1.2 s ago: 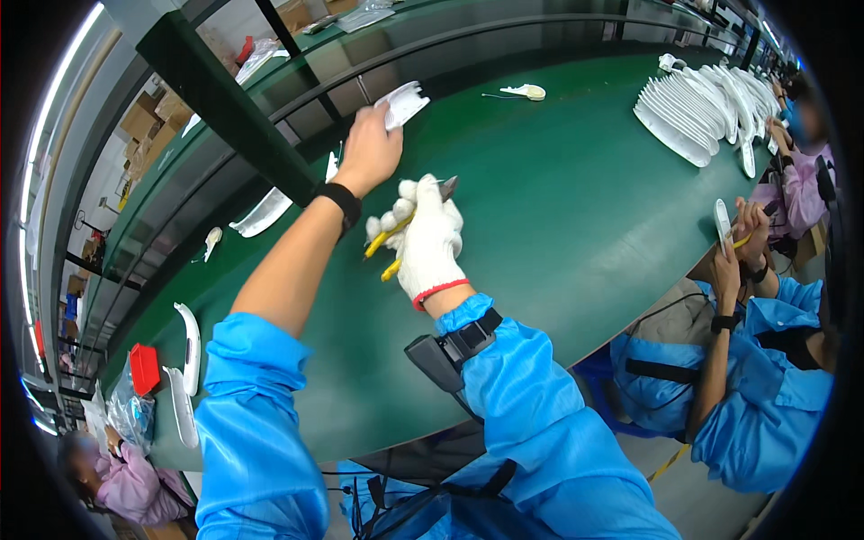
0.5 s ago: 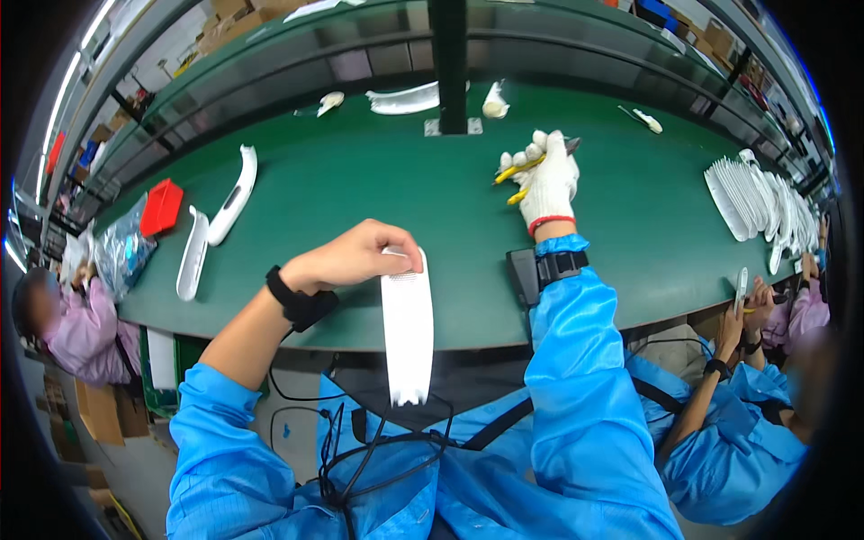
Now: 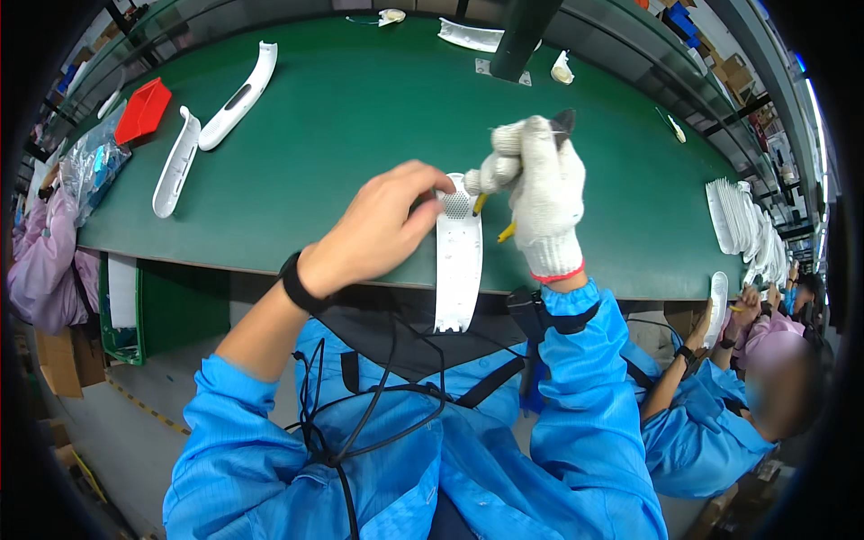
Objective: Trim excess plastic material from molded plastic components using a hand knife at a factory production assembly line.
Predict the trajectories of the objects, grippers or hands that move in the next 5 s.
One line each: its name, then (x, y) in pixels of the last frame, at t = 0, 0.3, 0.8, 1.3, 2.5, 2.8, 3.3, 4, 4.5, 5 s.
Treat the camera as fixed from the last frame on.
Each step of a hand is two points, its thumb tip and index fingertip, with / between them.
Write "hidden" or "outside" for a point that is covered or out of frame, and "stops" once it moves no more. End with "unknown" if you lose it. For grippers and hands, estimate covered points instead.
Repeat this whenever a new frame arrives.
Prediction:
white curved plastic shell with grille: (459, 254) (448, 258) (450, 302) (447, 296) (457, 292) (455, 295) (461, 293) (468, 293) (461, 262) (465, 257)
yellow-handled cutters: (527, 173) (487, 189) (496, 258) (482, 237) (483, 223) (480, 223) (499, 231) (511, 232) (498, 234) (494, 241)
left hand: (435, 206)/(444, 194) (395, 324)/(405, 323) (432, 283)/(487, 299) (432, 272)/(489, 301) (444, 279)/(497, 319) (438, 273)/(494, 310) (445, 275)/(499, 307) (465, 330)/(487, 322) (462, 303)/(480, 313) (463, 303)/(482, 314)
right hand: (538, 120)/(508, 139) (480, 144)/(464, 158) (505, 212)/(484, 217) (480, 193)/(464, 206) (485, 170)/(468, 202) (478, 163)/(463, 197) (504, 173)/(485, 201) (519, 172)/(499, 195) (494, 184)/(482, 203) (508, 191)/(485, 216)

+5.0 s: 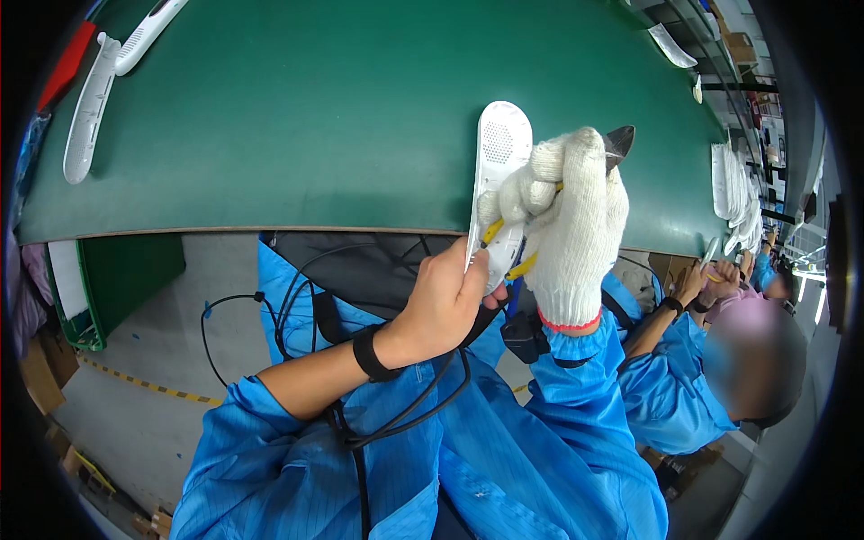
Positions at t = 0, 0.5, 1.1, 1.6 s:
white curved plastic shell with grille: (497, 198) (495, 198) (498, 211) (495, 219)
yellow-handled cutters: (556, 196) (558, 184) (558, 210) (556, 219)
right hand: (588, 135)/(542, 156) (575, 118)/(544, 133) (592, 139)/(545, 160) (588, 155)/(546, 164)

